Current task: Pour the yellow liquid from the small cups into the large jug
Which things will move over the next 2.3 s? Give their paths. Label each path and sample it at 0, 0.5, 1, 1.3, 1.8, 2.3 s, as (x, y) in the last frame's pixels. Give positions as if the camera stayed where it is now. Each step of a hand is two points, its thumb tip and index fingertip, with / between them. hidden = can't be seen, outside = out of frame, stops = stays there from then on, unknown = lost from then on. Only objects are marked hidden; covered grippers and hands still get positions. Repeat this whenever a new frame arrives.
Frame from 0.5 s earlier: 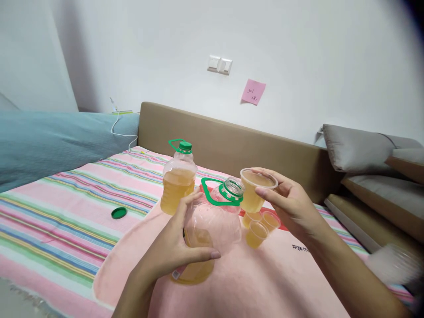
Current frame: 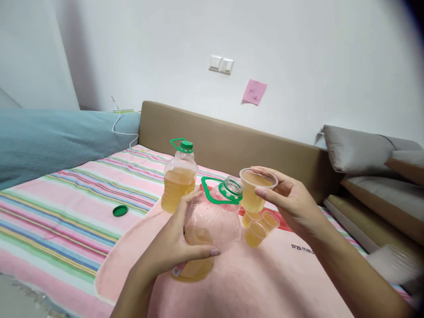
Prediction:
small clear plastic cup: (256, 188) (255, 187) (254, 183) (254, 181) stops
right hand: (253, 190)/(251, 171) (253, 189)/(250, 169) (251, 192)/(247, 164) (250, 191)/(246, 163) (250, 192)/(244, 162) (249, 193)/(243, 162)

